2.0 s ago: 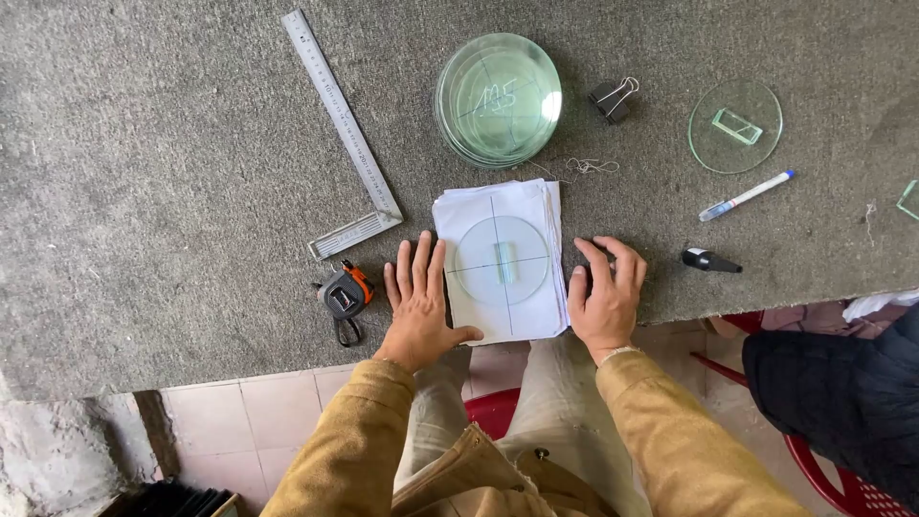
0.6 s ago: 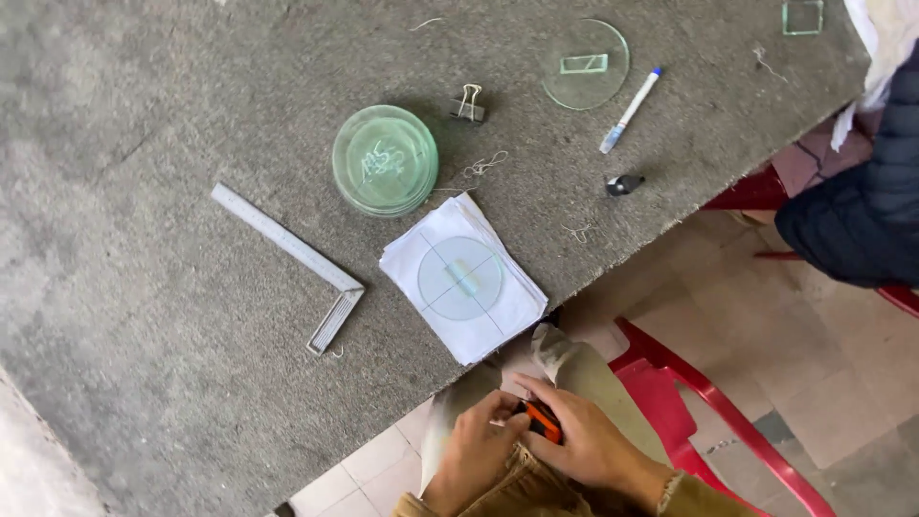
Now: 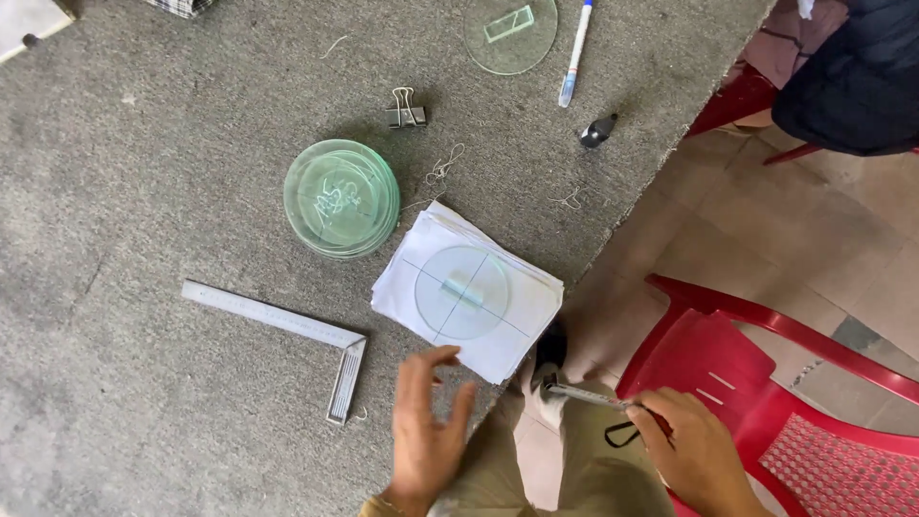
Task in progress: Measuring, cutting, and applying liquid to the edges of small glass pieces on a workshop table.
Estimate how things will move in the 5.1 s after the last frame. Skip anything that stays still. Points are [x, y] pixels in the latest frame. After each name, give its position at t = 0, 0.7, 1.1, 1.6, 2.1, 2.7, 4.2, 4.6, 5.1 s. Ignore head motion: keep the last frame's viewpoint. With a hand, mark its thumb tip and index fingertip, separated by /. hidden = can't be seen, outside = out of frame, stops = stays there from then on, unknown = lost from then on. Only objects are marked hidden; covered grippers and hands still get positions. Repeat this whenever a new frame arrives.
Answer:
orange and black tape measure: [658, 421] [610, 386] [605, 390] stops
left hand: [470, 381]/[456, 353] [505, 358]/[505, 324] [485, 355]/[500, 326] [490, 358]/[498, 325] [497, 360]/[497, 326] [491, 358]/[503, 339] [495, 359]/[505, 334] [497, 361]/[505, 335] [497, 360]/[508, 346]
right hand: [634, 410]/[629, 412] [576, 351]/[572, 348] [572, 354]/[569, 355] [572, 357]/[572, 353] [568, 354]/[566, 351] stops

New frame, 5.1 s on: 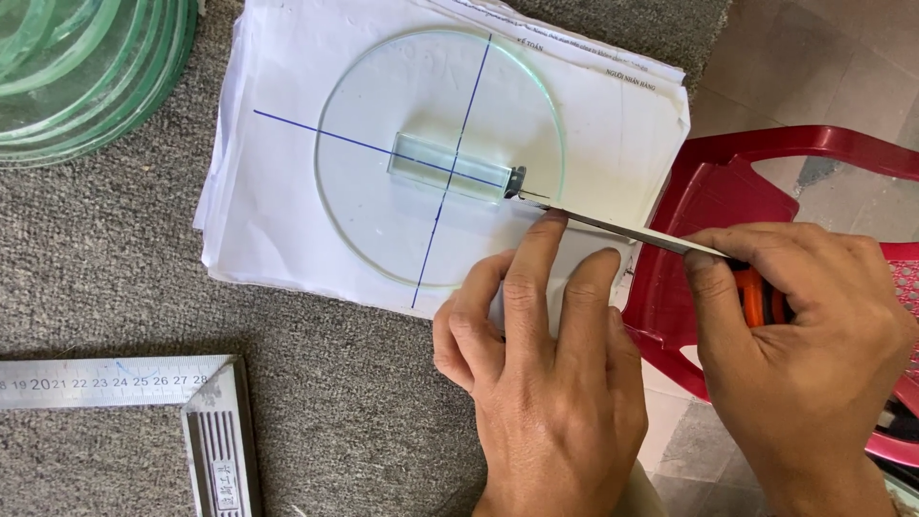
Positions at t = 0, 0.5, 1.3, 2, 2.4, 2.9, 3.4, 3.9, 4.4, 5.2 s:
orange and black tape measure: [758, 294] [760, 294] [760, 294] [343, 488] outside [236, 388] [296, 396] [301, 371] [445, 433] [221, 484]
stack of white paper with blue cross: [442, 155] [442, 155] [442, 155] [442, 155] [464, 171] [468, 180] [456, 189] [465, 190] [527, 159] [567, 108]
left hand: [595, 302]/[609, 258] [596, 300]/[612, 275] [579, 315]/[614, 294] outside/[379, 446] outside/[63, 393] [208, 281]/[274, 296] [259, 304]/[303, 294] [229, 289]/[235, 247] [402, 372]/[390, 332] [184, 442]/[166, 372]
right hand: [704, 239]/[696, 243] [703, 243]/[696, 245] [704, 242]/[697, 244] [451, 494]/[459, 356] [600, 277]/[637, 230] [617, 249]/[626, 227] [650, 189]/[654, 161] [639, 199]/[654, 166] [726, 65]/[718, 18] outside

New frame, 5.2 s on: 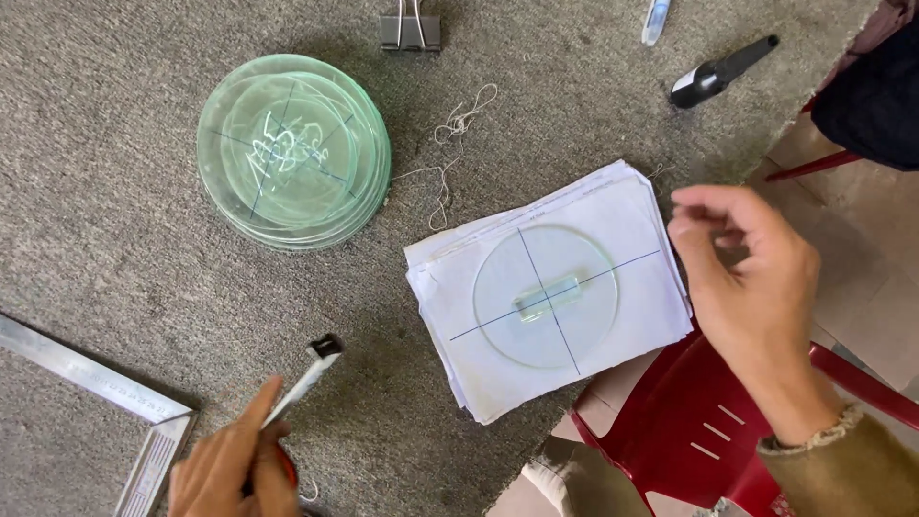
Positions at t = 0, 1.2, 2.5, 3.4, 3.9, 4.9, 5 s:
orange and black tape measure: [276, 462] [412, 364] [432, 384] [444, 389] stops
left hand: [264, 428]/[275, 385] [402, 368]/[396, 381] [405, 380]/[411, 402] [406, 388]/[425, 407] [413, 387]/[424, 406] stops
right hand: [683, 224]/[676, 200] [679, 153]/[648, 171] [714, 116]/[677, 143] [719, 121]/[679, 150] stops

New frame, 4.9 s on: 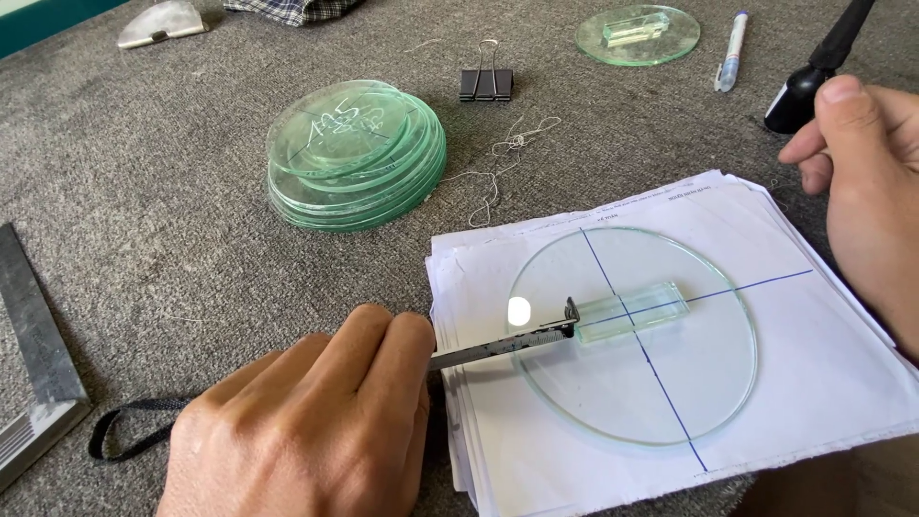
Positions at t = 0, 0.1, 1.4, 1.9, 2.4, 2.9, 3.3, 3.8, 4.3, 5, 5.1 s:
orange and black tape measure: [434, 362] [434, 362] [434, 363] [431, 359] [431, 363] [427, 362] [430, 362] [430, 363] [428, 363] [375, 285] [358, 279]
left hand: [388, 326]/[386, 398] [391, 326]/[385, 401] [389, 334]/[388, 398] [378, 319]/[379, 394] [385, 322]/[373, 412] [388, 320]/[374, 413] [388, 319]/[373, 412] [380, 320]/[375, 408] [384, 320]/[375, 409] [331, 287]/[332, 305] [330, 293]/[321, 304]
right hand: [842, 81]/[795, 155] [842, 81]/[796, 155] [845, 84]/[795, 159] [778, 310]/[744, 225] [729, 323]/[725, 246] [728, 322]/[728, 242] [733, 321]/[732, 239] [728, 322]/[735, 239] [731, 323]/[735, 238] [822, 118]/[809, 197] [807, 123]/[803, 207]

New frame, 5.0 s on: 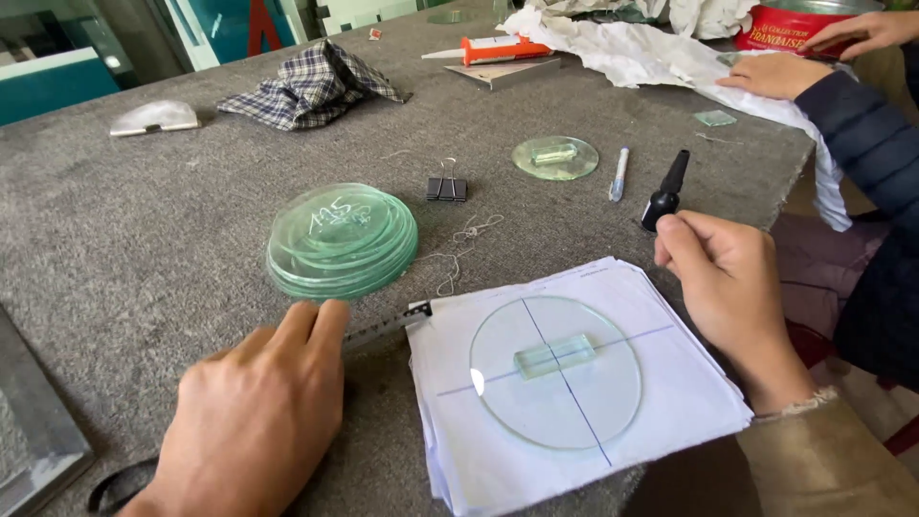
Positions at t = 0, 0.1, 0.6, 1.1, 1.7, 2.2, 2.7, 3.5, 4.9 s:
orange and black tape measure: [352, 342] [337, 337] [267, 394] [306, 395] [240, 379] stops
clear glass disc: [556, 372] [556, 372] [556, 372] [556, 372] [556, 372] [551, 367] [551, 380] [552, 367] [505, 401]
small rectangular glass block: [554, 355] [554, 355] [554, 355] [554, 355] [554, 355] [553, 358] [553, 371] [557, 359] [510, 390]
left hand: [316, 343]/[317, 358] [314, 349]/[305, 358] [303, 329]/[291, 302] [318, 334]/[301, 328] outside [597, 484]/[525, 476] [600, 466]/[516, 489] [618, 445]/[522, 471] outside
right hand: [664, 221]/[665, 271] [656, 223]/[663, 278] [642, 224]/[689, 259] [633, 246]/[680, 276] [616, 235]/[589, 238] [623, 276]/[598, 306] [605, 301]/[573, 315] [596, 301]/[578, 314] [567, 312]/[535, 334]

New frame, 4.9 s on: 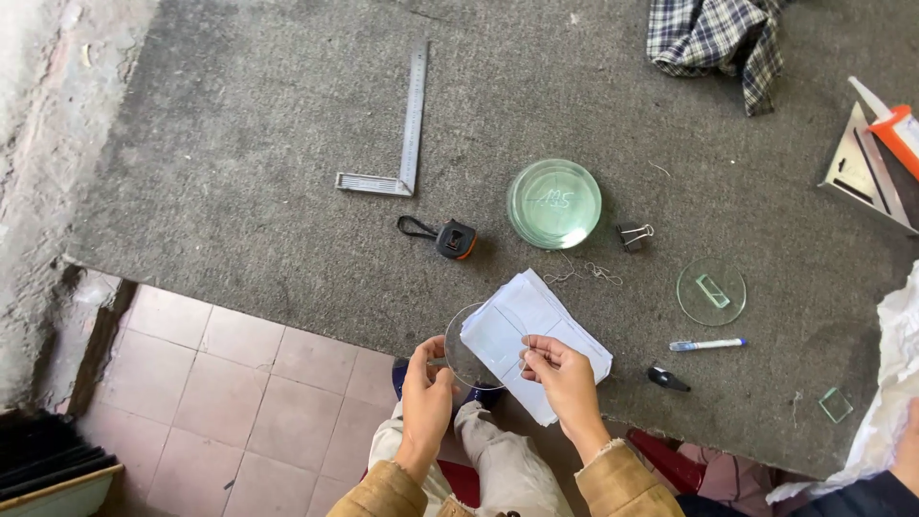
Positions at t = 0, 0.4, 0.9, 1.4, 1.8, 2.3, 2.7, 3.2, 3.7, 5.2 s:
clear glass disc: [487, 345] [387, 352] [128, 340] outside outside outside outside outside outside outside
small rectangular glass block: [490, 346] [390, 353] [129, 340] outside outside outside outside outside outside hidden
left hand: [444, 373]/[448, 340] [335, 381]/[343, 349] [63, 375]/[80, 343] outside outside outside outside outside outside outside
right hand: [530, 355]/[522, 342] [434, 355]/[431, 343] [180, 334]/[186, 323] outside outside outside outside outside outside outside

